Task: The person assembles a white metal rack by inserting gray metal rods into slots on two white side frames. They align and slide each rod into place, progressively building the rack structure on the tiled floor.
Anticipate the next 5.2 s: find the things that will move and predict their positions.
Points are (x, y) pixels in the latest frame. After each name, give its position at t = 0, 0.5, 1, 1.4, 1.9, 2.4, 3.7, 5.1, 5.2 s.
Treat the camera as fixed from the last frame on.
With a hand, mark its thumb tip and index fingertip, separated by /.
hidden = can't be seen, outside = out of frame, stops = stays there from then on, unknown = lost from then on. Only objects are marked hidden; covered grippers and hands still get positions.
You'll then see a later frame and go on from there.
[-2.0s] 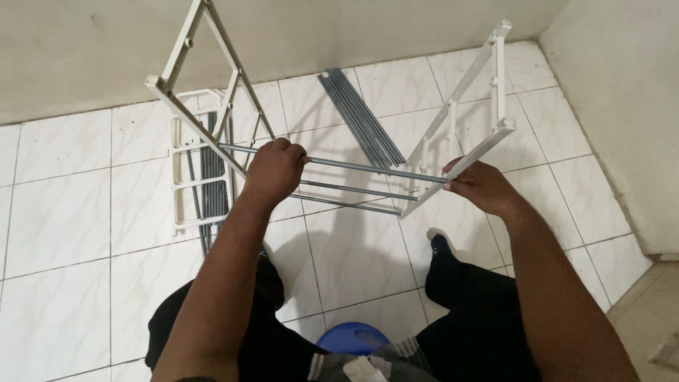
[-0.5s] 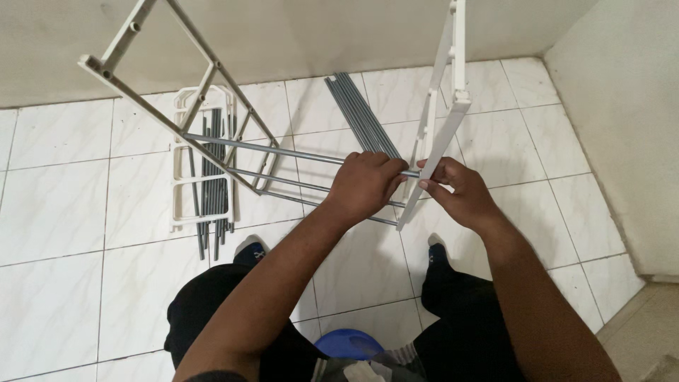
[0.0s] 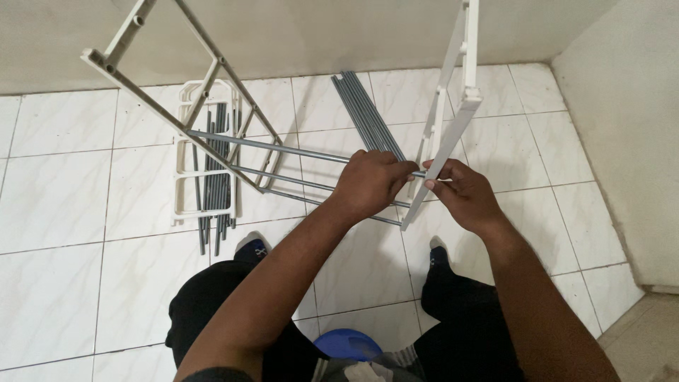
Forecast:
white rack with gray rods: (316, 162) (317, 163) (316, 165) (339, 167) (373, 171) stops
left hand: (411, 179)/(415, 171) (403, 175)/(395, 168) (403, 176)/(395, 177) (377, 177)/(369, 163) (341, 172)/(336, 160) (338, 173)/(336, 174) (337, 174)/(333, 175) (284, 175)/(258, 162) (285, 179)/(256, 170)
right hand: (427, 182)/(425, 167) (429, 181)/(425, 166) (428, 181)/(425, 165) (455, 182)/(455, 171) (481, 207)/(490, 211) (440, 189)/(441, 185) (433, 190)/(437, 174) (469, 202)/(489, 208) (470, 200)/(489, 210)

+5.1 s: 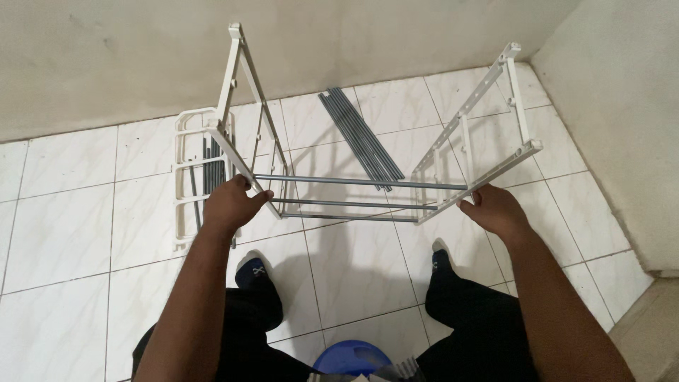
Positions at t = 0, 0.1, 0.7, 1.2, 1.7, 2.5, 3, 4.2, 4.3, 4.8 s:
white rack with gray rods: (361, 184) (360, 183) (360, 182) (360, 183) (359, 181) (354, 163) (360, 140) (366, 123) stops
left hand: (272, 193)/(247, 183) (274, 197)/(246, 191) (304, 211)/(280, 214) (319, 185)/(310, 166) (312, 183)/(309, 183) (309, 170)/(309, 167) (318, 141)/(318, 140) (325, 128)/(322, 127) (322, 136)/(318, 138) (321, 131)/(317, 132)
right hand: (458, 204)/(479, 209) (459, 202)/(479, 210) (427, 232)/(441, 218) (431, 224)/(449, 213) (434, 212)/(468, 190) (406, 236)/(410, 217) (395, 241)/(399, 229) (406, 201)/(415, 178) (409, 197)/(418, 172) (408, 198)/(409, 185)

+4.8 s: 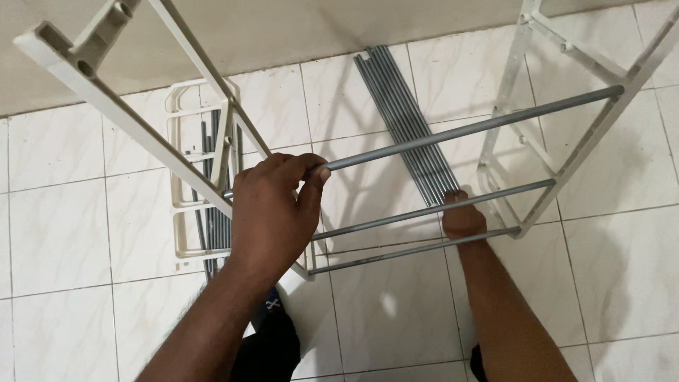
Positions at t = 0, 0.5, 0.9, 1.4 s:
white rack with gray rods: (401, 154) (401, 150) (387, 162) (384, 162)
pair of gray metal rods: (420, 122) (429, 131) (432, 137) (437, 177)
right hand: (452, 208)/(454, 190) (455, 215)/(456, 214) (447, 218)/(452, 205) (437, 254)/(443, 259)

